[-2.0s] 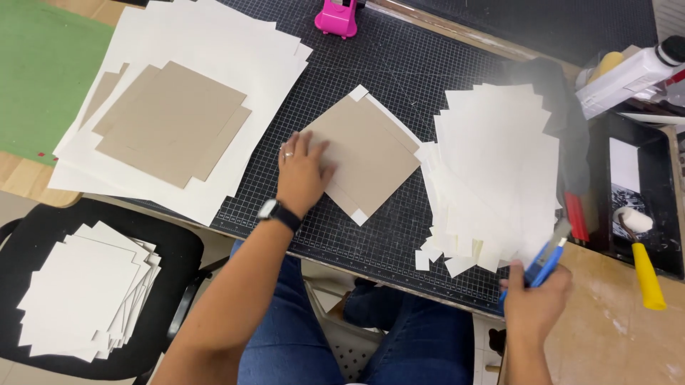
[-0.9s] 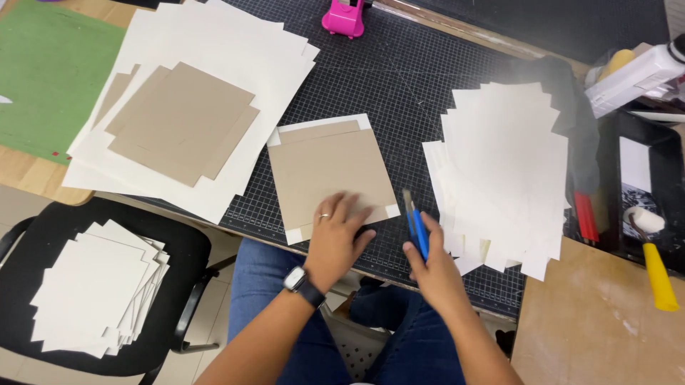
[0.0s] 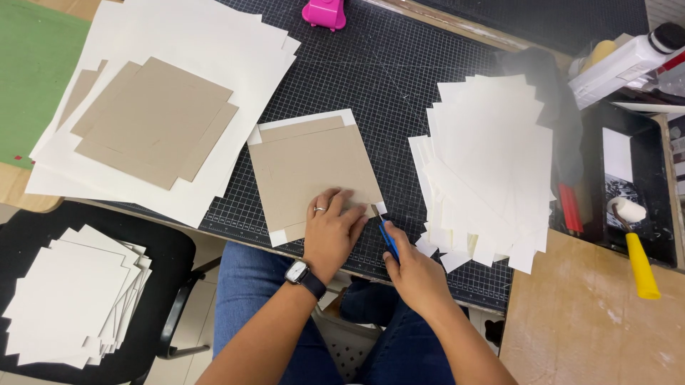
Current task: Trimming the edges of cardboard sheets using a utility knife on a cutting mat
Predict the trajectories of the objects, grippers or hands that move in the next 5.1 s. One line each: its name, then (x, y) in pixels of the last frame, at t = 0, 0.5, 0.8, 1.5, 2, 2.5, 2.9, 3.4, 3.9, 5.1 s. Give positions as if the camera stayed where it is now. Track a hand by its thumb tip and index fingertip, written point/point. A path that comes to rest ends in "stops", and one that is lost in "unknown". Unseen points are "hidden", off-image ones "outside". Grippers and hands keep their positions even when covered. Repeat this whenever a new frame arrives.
blue utility knife: (389, 240) (396, 252) (419, 210) (373, 238) (371, 265) (362, 252) (371, 255) (363, 266) (452, 265) (382, 252)
notched brown cardboard with white backing: (316, 176) (316, 175) (318, 176) (348, 173) (345, 174) (344, 171) (345, 172) (344, 173) (345, 169) (309, 186)
left hand: (365, 218)/(363, 210) (366, 216)/(362, 208) (342, 215)/(339, 199) (337, 184)/(345, 165) (336, 226)/(332, 206) (338, 233)/(332, 205) (337, 232)/(331, 205) (329, 225)/(332, 206) (402, 205)/(409, 188) (361, 228)/(358, 223)
right hand: (389, 257)/(387, 228) (402, 275)/(394, 245) (410, 230)/(420, 199) (364, 255)/(374, 220) (369, 281)/(365, 248) (370, 280)/(364, 248) (383, 284)/(370, 252) (370, 289)/(361, 255) (449, 282)/(451, 252) (378, 266)/(380, 236)

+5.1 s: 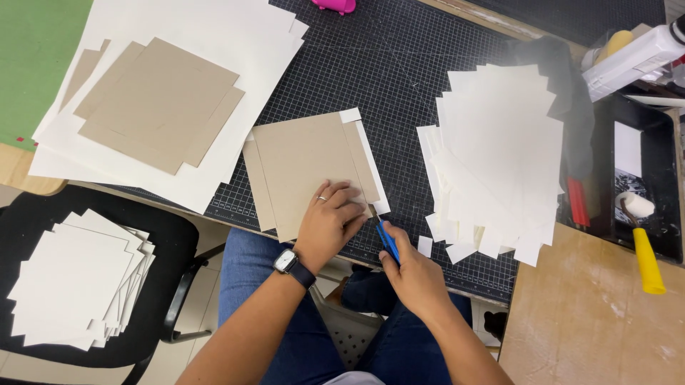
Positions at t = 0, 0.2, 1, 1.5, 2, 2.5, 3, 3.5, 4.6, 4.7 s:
blue utility knife: (387, 242) (387, 238) (403, 206) (388, 210) (391, 166) (389, 165) (386, 164) (384, 186) (391, 282) (402, 279)
left hand: (366, 217)/(364, 213) (367, 217)/(364, 209) (357, 214)/(354, 198) (308, 173)/(293, 150) (365, 188)/(367, 171) stops
right hand: (383, 256)/(385, 226) (387, 254)/(385, 228) (394, 224)/(403, 196) (377, 225)/(385, 194) (386, 179)/(393, 158) (385, 176)/(392, 157) (383, 174)/(388, 158) (383, 200)/(386, 181) (386, 298)/(393, 268) (398, 296)/(402, 266)

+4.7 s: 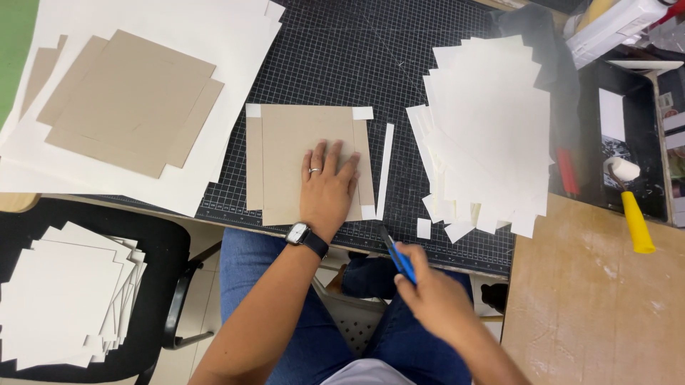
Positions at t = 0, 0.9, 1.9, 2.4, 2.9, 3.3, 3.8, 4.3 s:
blue utility knife: (402, 262) (387, 183) (364, 233) (345, 220) (357, 226) (358, 243) (453, 230) (432, 220)
notched brown cardboard with white backing: (310, 164) (323, 156) (326, 144) (325, 144) (325, 144) (325, 144) (328, 144) (298, 174)
left hand: (356, 173)/(357, 156) (291, 140)/(276, 126) (324, 210)/(319, 185) (324, 210)/(320, 185) (324, 209)/(319, 183) (315, 204)/(318, 184) (391, 174)/(395, 153) (331, 233)/(353, 230)
right hand: (400, 279)/(401, 249) (375, 198)/(388, 168) (366, 250)/(357, 222) (361, 249)/(352, 223) (377, 253)/(362, 228) (363, 259)/(353, 230) (451, 245)/(453, 218) (424, 234)/(430, 203)

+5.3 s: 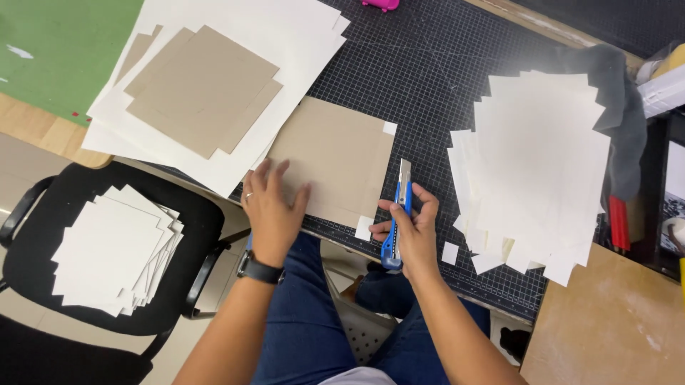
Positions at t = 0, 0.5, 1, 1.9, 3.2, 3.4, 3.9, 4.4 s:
blue utility knife: (399, 214) (419, 228) (413, 244) (396, 225) (490, 257) (493, 254) (425, 243) (420, 242)
notched brown cardboard with white backing: (326, 165) (380, 155) (381, 154) (380, 153) (378, 152) (365, 158) (346, 172) (346, 171)
left hand: (305, 188)/(285, 163) (361, 177)/(362, 154) (371, 219)/(366, 190) (371, 219)/(364, 190) (448, 182)/(453, 160) (426, 191)/(434, 182) (394, 220)/(392, 212) (394, 221)/(392, 212)
right hand: (396, 205)/(414, 191) (412, 224)/(429, 204) (412, 262)/(407, 237) (412, 250)/(399, 226) (484, 270)/(488, 245) (485, 265)/(492, 240) (420, 257)/(421, 234) (417, 256)/(418, 233)

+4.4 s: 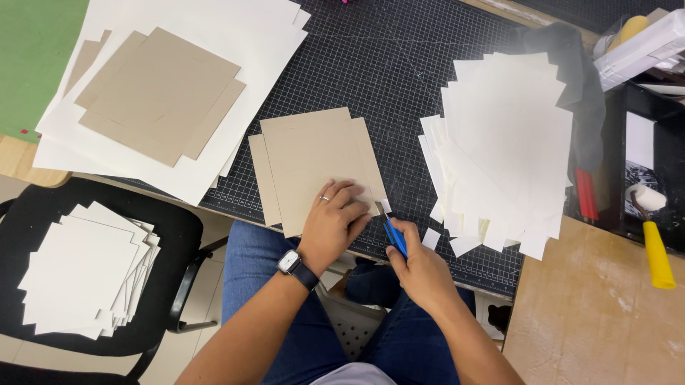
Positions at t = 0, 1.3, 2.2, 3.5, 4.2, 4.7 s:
blue utility knife: (395, 236) (405, 246) (389, 235) (400, 245) (469, 248) (421, 227)
notched brown cardboard with white backing: (317, 171) (337, 163) (356, 148) (355, 149) (362, 149) (353, 177)
left hand: (369, 217)/(367, 209) (317, 135)/(306, 122) (352, 208)/(350, 184) (347, 203)/(350, 184) (323, 120)/(326, 99) (328, 146)/(319, 134)
right hand: (393, 250)/(393, 227) (395, 255)/(403, 232) (390, 251)/(386, 231) (401, 262)/(393, 236) (461, 261)/(469, 236) (423, 217)/(442, 205)

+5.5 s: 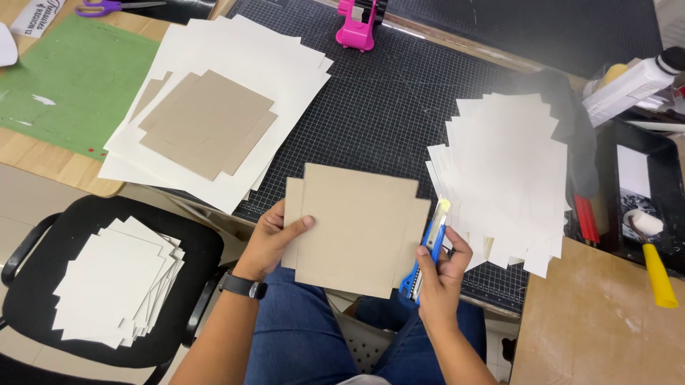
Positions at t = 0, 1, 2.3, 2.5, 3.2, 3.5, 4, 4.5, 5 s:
blue utility knife: (427, 251) (416, 241) (368, 239) (369, 241) (406, 215) (460, 197) (484, 290) (477, 235) (484, 219)
notched brown cardboard with white backing: (355, 230) (353, 231) (101, 286) (107, 284) stops
notched brown cardboard on large white sheet: (208, 125) (208, 125) (208, 125) (208, 125) (273, 161) (303, 192) (285, 175) (292, 171) (308, 173)
left hand: (309, 220)/(314, 200) (305, 201)/(309, 192) (147, 253)/(121, 241) (226, 220)/(204, 189) (302, 222)/(303, 223) (307, 268)/(317, 263) (212, 227)/(210, 216) (263, 221)/(229, 208) (271, 210)/(232, 189)
right hand: (423, 252)/(446, 232) (411, 226)/(431, 214) (363, 235)/(376, 214) (363, 234)/(376, 214) (402, 209)/(416, 190) (461, 189)/(473, 177) (471, 296)/(459, 271) (468, 236)/(466, 215) (475, 223)/(489, 192)

